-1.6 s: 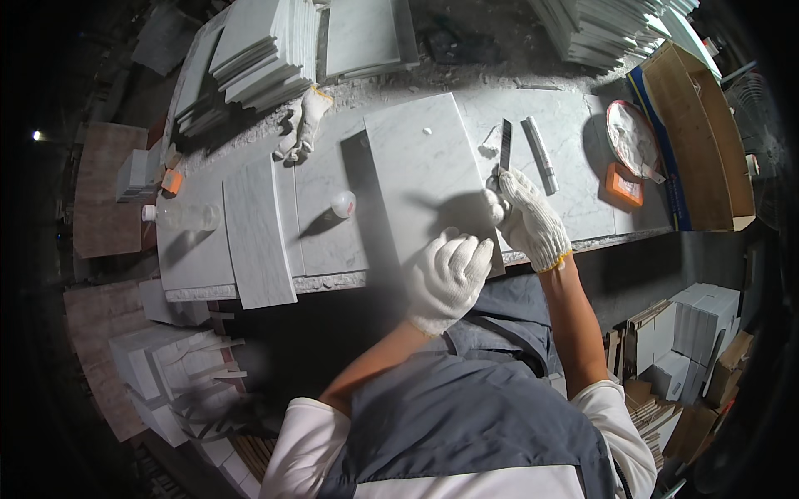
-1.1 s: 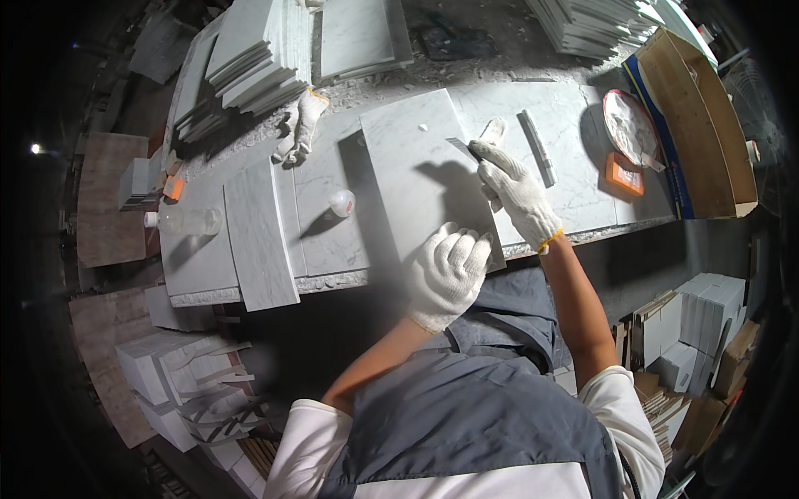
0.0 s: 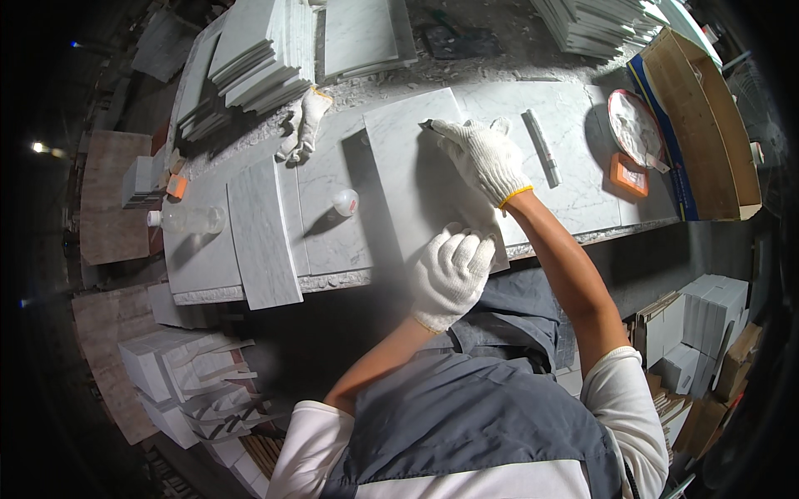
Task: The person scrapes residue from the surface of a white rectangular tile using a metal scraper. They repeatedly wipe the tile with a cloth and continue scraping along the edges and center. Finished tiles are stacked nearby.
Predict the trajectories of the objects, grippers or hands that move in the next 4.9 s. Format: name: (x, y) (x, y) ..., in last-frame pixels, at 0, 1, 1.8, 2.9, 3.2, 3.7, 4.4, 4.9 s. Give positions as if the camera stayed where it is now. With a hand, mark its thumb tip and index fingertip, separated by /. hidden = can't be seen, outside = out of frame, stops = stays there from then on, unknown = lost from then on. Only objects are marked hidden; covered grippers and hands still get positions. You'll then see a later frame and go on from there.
flat metal scraper blade: (428, 126) (430, 122) (485, 145) (485, 146) (486, 146) (485, 146) (492, 144) (497, 147)
small translucent squeeze bottle: (345, 202) (345, 202) (379, 151) (388, 137) (390, 137) (388, 138) (320, 189) (321, 192)
left hand: (481, 257)/(489, 242) (364, 220)/(324, 212) (383, 159)/(366, 135) (379, 145)/(377, 121) (378, 141)/(377, 125) (374, 144)/(374, 126) (331, 185)/(313, 187) (338, 197)/(310, 194)
right hand: (444, 143)/(435, 123) (449, 144)/(439, 121) (500, 178)/(492, 149) (491, 176)/(492, 150) (492, 176)/(494, 149) (491, 177)/(493, 151) (497, 177)/(501, 144) (503, 172)/(508, 148)

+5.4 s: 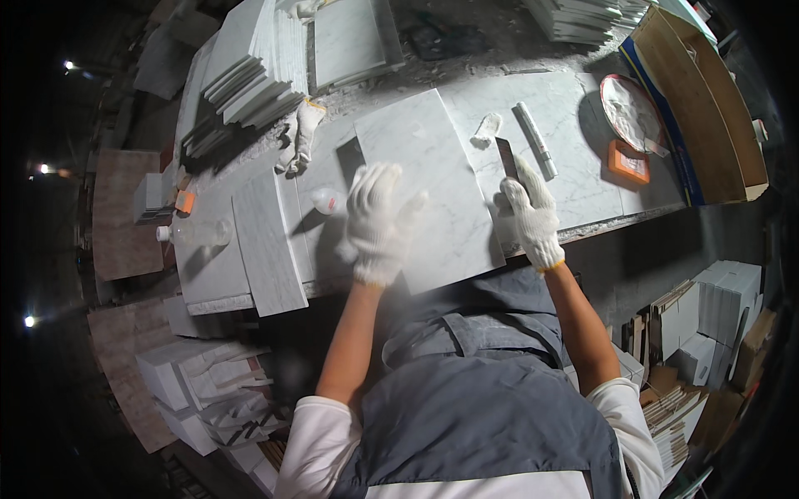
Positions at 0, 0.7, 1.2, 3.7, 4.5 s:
flat metal scraper blade: (507, 158) (557, 202) (521, 172) (529, 162) (527, 177)
left hand: (420, 200)/(393, 167) (458, 183)/(449, 146) (434, 148)/(423, 116) (332, 389)/(329, 393) (364, 396)/(374, 396)
right hand: (509, 182)/(514, 161) (555, 222)/(549, 218) (533, 196)/(524, 193) (537, 187)/(534, 168) (536, 204)/(531, 187)

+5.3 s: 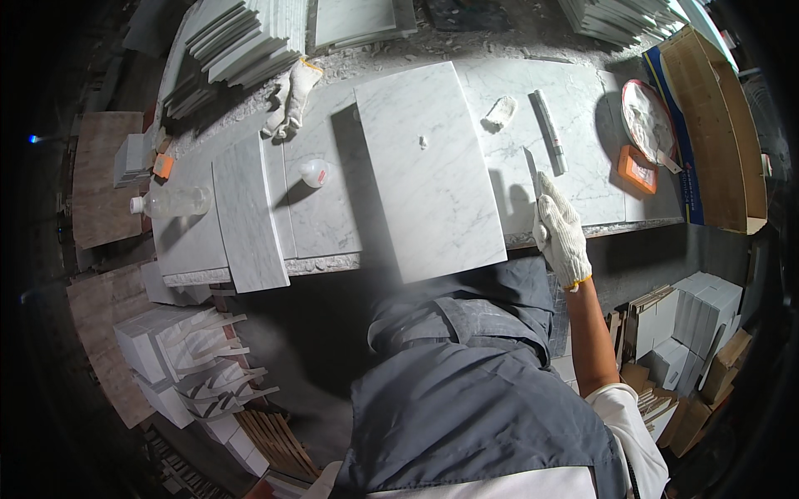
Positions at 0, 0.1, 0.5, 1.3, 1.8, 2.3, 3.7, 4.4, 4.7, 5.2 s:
flat metal scraper blade: (532, 168) (532, 169) (532, 169) (569, 190) (556, 166) (430, 96) (409, 117) (595, 201) (527, 196) (504, 233)
left hand: (341, 371)/(354, 373) (340, 371)/(354, 373) (339, 371)/(355, 373) (465, 222)/(455, 178) (491, 254)/(503, 216) (426, 194)/(401, 157) (431, 194)/(407, 158) (524, 318)/(539, 277) (515, 256)/(499, 229) (506, 254)/(503, 258)
right hand: (542, 196)/(536, 179) (542, 197)/(536, 179) (541, 197)/(536, 177) (573, 219)/(569, 198) (557, 198)/(553, 177) (456, 106)/(445, 91) (439, 115)/(415, 95) (572, 231)/(571, 218) (543, 227)/(539, 196) (538, 246)/(533, 229)

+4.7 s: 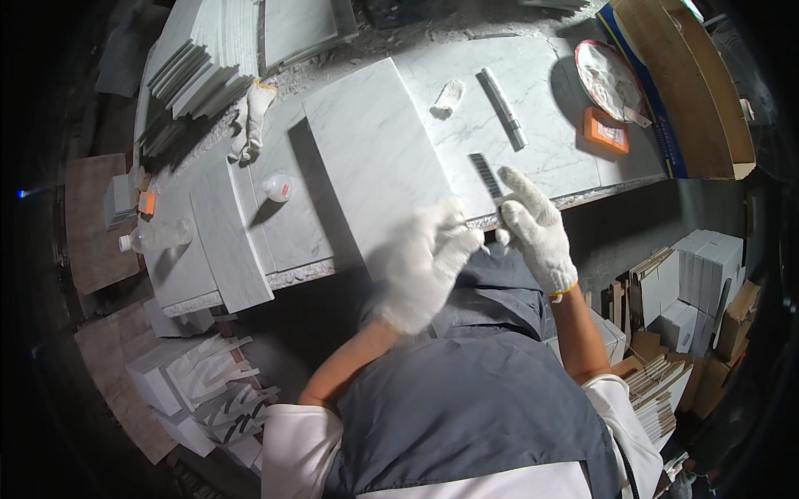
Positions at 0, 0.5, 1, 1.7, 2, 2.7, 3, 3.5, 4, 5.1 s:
flat metal scraper blade: (486, 176) (468, 217) (614, 103) (593, 91) (593, 91) (430, 187) (420, 186) (468, 212) (421, 204) (400, 177)
small translucent squeeze bottle: (277, 188) (277, 188) (277, 188) (277, 188) (277, 188) (277, 188) (277, 188) (277, 188) (271, 190) (316, 216)
left hand: (477, 238)/(459, 213) (470, 238)/(470, 243) (409, 235)/(402, 226) (405, 237)/(402, 224) (406, 236)/(404, 222) (402, 242)/(397, 225) (390, 249)/(384, 235) (303, 192)/(263, 195) (286, 173)/(265, 176) (329, 208)/(303, 194)
right hand: (506, 205)/(501, 175) (505, 225)/(497, 209) (620, 123)/(622, 116) (605, 103)/(600, 101) (607, 107)/(603, 102) (454, 198)/(451, 184) (448, 200)/(446, 179) (466, 235)/(452, 228) (440, 225)/(432, 193) (426, 206)/(408, 181)

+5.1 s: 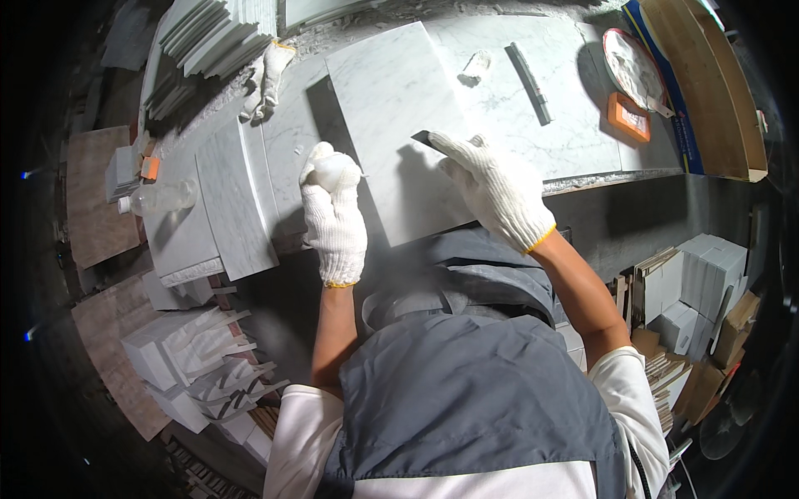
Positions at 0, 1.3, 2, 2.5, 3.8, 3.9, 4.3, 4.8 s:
flat metal scraper blade: (426, 138) (459, 164) (453, 172) hidden (480, 190) (487, 194) (469, 196) (569, 121)
small translucent squeeze bottle: (335, 172) (370, 165) (380, 163) (383, 161) (303, 159) stops
left hand: (347, 167)/(320, 152) (366, 180)/(355, 151) (359, 173)/(367, 145) (360, 175)/(369, 145) (311, 159)/(293, 150) (305, 157)/(288, 151) (312, 165)/(291, 160) (305, 197)/(268, 192)
right hand: (451, 171)/(434, 144) (482, 198)/(463, 168) (474, 205)/(461, 169) unknown

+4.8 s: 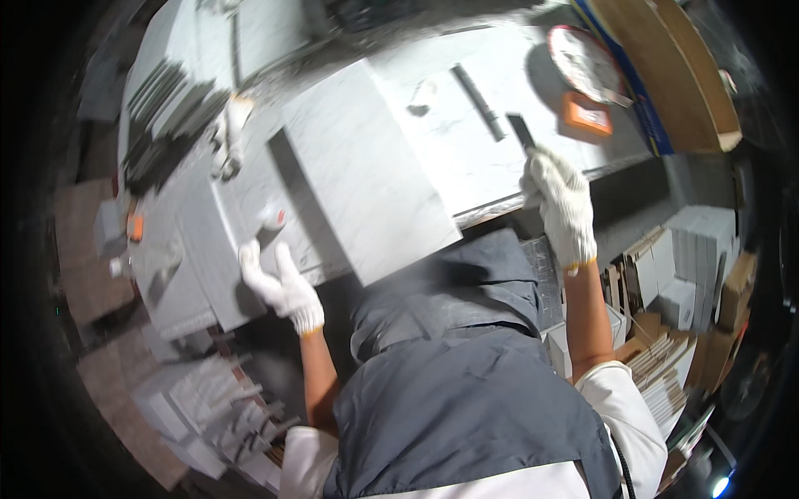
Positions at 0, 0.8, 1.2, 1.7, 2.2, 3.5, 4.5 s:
flat metal scraper blade: (522, 133) (568, 70) (572, 68) (484, 127) (386, 217) (375, 226) (381, 233)
small translucent squeeze bottle: (271, 217) (271, 217) (271, 217) (271, 217) (271, 217) (257, 227) (281, 257)
left hand: (281, 246)/(246, 245) (349, 246)/(329, 230) (349, 246)/(330, 231) (332, 244)/(310, 231) (326, 254)/(307, 243) (277, 216)/(260, 213) (293, 253)/(278, 239)
right hand: (537, 158)/(529, 146) (578, 81)/(579, 76) (582, 79)/(579, 75) (511, 143)/(502, 129) (405, 226)/(404, 208) (402, 246)/(387, 220) (408, 251)/(390, 229)

